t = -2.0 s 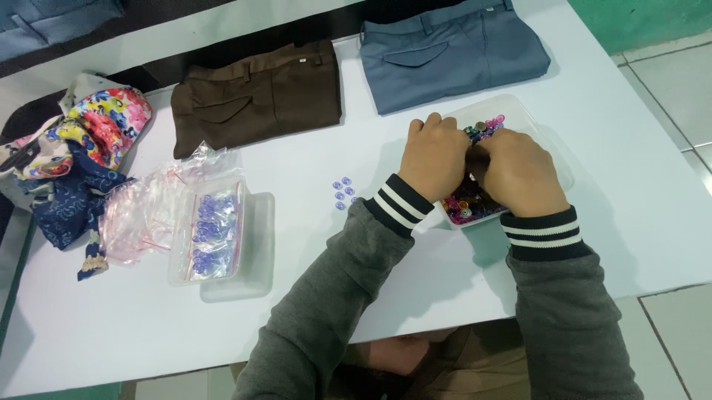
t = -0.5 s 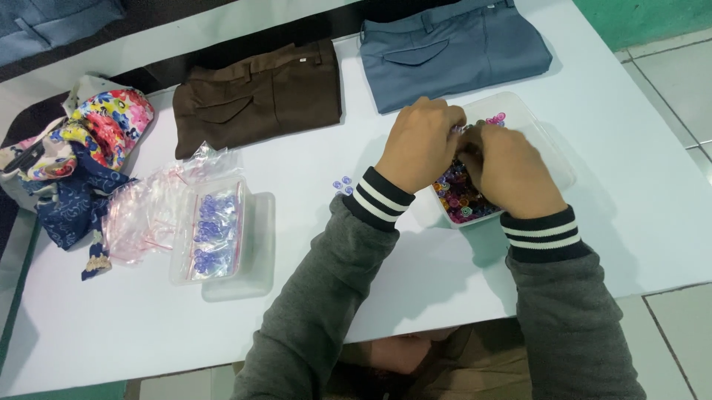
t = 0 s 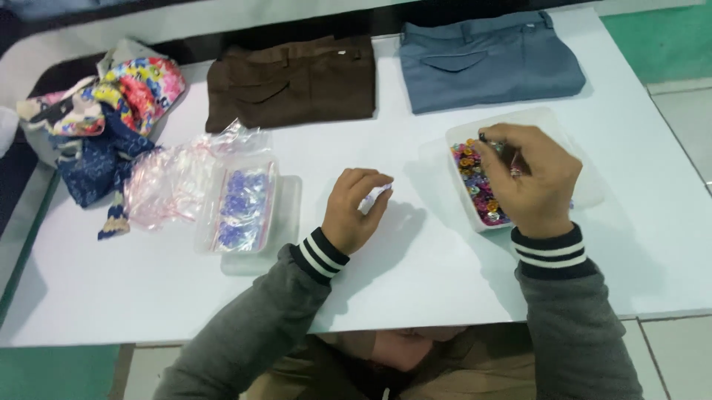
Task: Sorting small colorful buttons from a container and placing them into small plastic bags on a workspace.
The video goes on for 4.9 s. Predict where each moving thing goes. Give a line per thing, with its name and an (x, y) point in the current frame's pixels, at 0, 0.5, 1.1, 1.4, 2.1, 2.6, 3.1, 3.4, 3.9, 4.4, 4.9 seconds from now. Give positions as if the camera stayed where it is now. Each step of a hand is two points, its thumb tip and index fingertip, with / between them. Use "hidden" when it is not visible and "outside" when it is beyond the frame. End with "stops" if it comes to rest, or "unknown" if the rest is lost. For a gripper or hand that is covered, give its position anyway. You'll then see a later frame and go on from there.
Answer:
translucent purple button: (389, 184) (377, 207) (379, 209) (382, 208) (382, 208) (372, 201) (372, 204) stops
translucent purple button: hidden hidden hidden hidden hidden (422, 176) (382, 203) stops
left hand: (389, 190)/(393, 181) (372, 212)/(375, 204) (377, 212)/(379, 206) (378, 214)/(382, 205) (376, 214)/(380, 205) (366, 209)/(369, 199) (366, 212)/(366, 201) (365, 214)/(366, 204) (353, 206)/(357, 193) (354, 200)/(356, 180) (346, 195)/(352, 185)
right hand: (476, 142)/(486, 136) (425, 164)/(430, 166) (468, 180)/(475, 171) (474, 177)/(476, 169) (476, 159)/(482, 118) (416, 179)/(412, 174) (380, 208)/(379, 202) (380, 210)/(377, 205) (386, 198)/(382, 191) (380, 195)/(375, 178) (383, 198)/(381, 181)

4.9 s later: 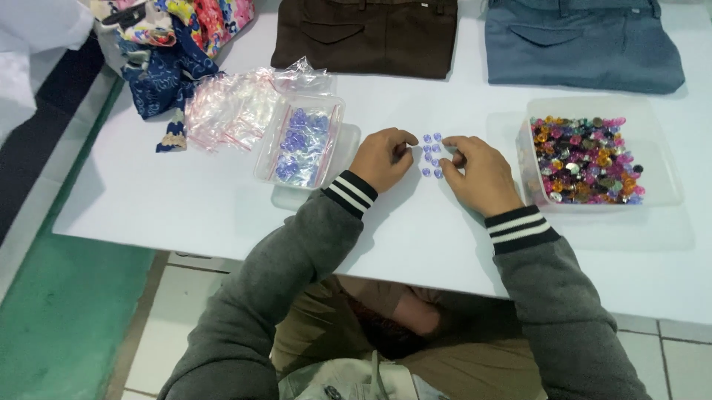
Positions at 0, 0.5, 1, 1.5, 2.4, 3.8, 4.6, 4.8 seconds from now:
small clear zip bag: hidden hidden hidden hidden (325, 72) (451, 66) (453, 65) (445, 68)
left hand: (407, 151)/(414, 143) (407, 157)/(408, 148) (395, 155)/(398, 144) (250, 137)/(237, 121) (295, 61)/(305, 64) (434, 92)/(441, 87) (428, 82)/(432, 85) (430, 81)/(434, 86)
right hand: (445, 161)/(446, 144) (447, 162)/(454, 136) (447, 160)/(459, 138) (441, 166)/(458, 142) (422, 105)/(448, 53) (455, 84)/(449, 93) (460, 76)/(490, 50) (440, 84)/(441, 72)

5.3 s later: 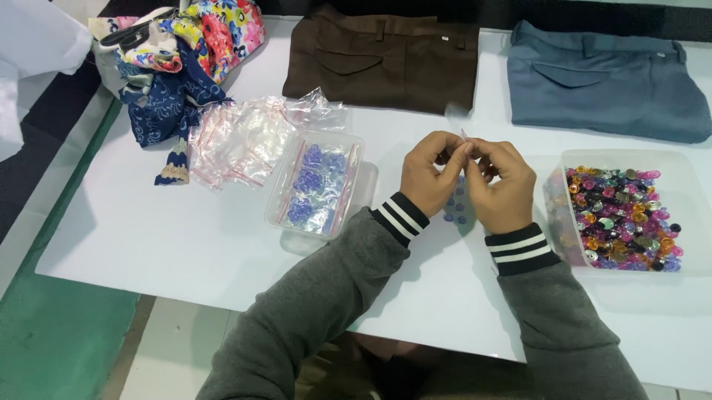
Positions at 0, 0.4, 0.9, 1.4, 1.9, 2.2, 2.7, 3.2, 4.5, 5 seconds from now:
small clear zip bag: (461, 126) (463, 127) (452, 137) (468, 140) (487, 158) (477, 157) (444, 134) (450, 138) (448, 144) (434, 137)
translucent purple button: (461, 181) (461, 181) hidden hidden hidden hidden hidden (489, 133) hidden hidden
translucent purple button: (459, 192) (459, 192) (459, 192) (459, 192) (459, 192) (459, 192) (459, 192) (459, 192) (491, 144) hidden
left hand: (469, 143)/(468, 152) (464, 144)/(465, 152) (473, 161)/(464, 170) (473, 175)/(491, 141) (482, 173)/(491, 142) (480, 168)/(481, 134) (457, 144)/(442, 114) (461, 150)/(448, 118) (463, 153)/(448, 124) (455, 142)/(432, 118)
right hand: (468, 159)/(464, 142) (464, 153)/(463, 152) (481, 156)/(478, 143) (489, 155)/(479, 153) (489, 153)/(479, 163) (487, 153)/(474, 163) (455, 182)/(454, 170) (486, 140)/(488, 134) (483, 146)/(490, 144) (466, 166)/(475, 168)

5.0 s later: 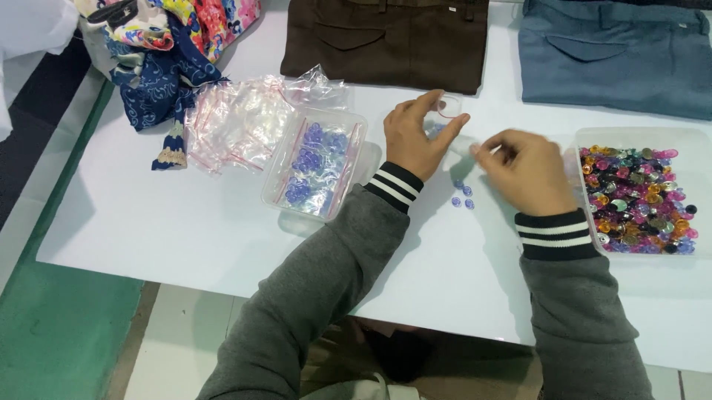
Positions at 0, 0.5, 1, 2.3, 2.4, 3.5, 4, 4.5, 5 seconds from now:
small clear zip bag: (444, 114) (453, 125) (472, 140) (472, 141) (471, 141) (483, 178) (487, 170) (477, 172) (473, 169)
translucent purple button: (469, 203) (469, 203) (469, 203) (479, 140) hidden hidden hidden hidden hidden
left hand: (466, 120)/(442, 95) (472, 133)/(454, 104) (489, 150)/(482, 113) (490, 149)/(481, 120) (485, 149)/(479, 120) (472, 167)/(468, 165) (473, 161)/(467, 159) (474, 154)/(471, 153) (471, 156)/(468, 150)
right hand: (477, 146)/(486, 148) (463, 185)/(460, 178) (490, 123)/(494, 116) (491, 134)/(492, 119) (485, 141)/(491, 126) (492, 160)/(485, 151) (504, 149)/(492, 142) (478, 165)/(484, 131) (476, 176)/(474, 171)

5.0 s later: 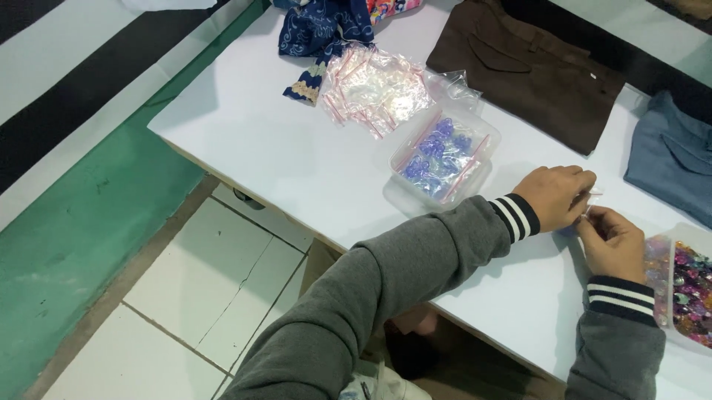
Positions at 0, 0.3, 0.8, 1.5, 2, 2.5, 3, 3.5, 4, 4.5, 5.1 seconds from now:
small clear zip bag: (583, 211) (591, 206) (596, 223) (599, 210) (550, 136) (488, 121) (478, 132) (463, 126) stops
left hand: (587, 199)/(583, 193) (595, 206)/(591, 200) (590, 221)/(592, 212) (587, 219)/(605, 197) (544, 130)/(546, 114) (469, 112)/(472, 94) (465, 116)/(466, 97) (452, 82)/(448, 70) (521, 189)/(535, 188) (486, 228)/(504, 216) (487, 256)/(497, 242)
right hand: (577, 219)/(576, 214) (575, 225)/(570, 230) (588, 220)/(612, 203) (619, 212)/(623, 220) (541, 153)/(562, 124) (503, 121)/(515, 109) (503, 125)/(502, 131) (554, 126)/(543, 124) (515, 169)/(537, 160) (507, 217)/(527, 194) (512, 293)/(539, 270)

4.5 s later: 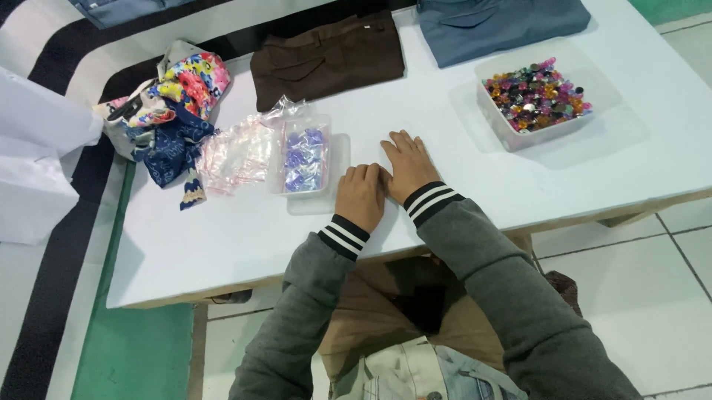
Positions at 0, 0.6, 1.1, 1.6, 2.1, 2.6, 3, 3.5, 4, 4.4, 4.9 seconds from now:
translucent purple button: hidden hidden hidden hidden hidden hidden hidden (485, 63) (481, 69) (481, 67) (469, 68)
left hand: (377, 188)/(378, 171) (384, 206)/(382, 192) (434, 196)/(407, 164) (451, 75)/(457, 49) (459, 77)/(463, 67) (476, 78)/(481, 61) (479, 73)/(478, 54) (485, 73)/(484, 57) (482, 74)/(482, 68) (482, 70)/(482, 64) (470, 70)/(468, 64)
right hand: (382, 169)/(383, 143) (407, 218)/(417, 187) (439, 221)/(443, 185) (515, 82)/(514, 73) (511, 73)/(509, 70) (504, 76)/(501, 68) (506, 56)/(507, 45) (489, 64)/(479, 44) (509, 86)/(513, 81) (510, 73)/(514, 70) (505, 50)/(512, 48)

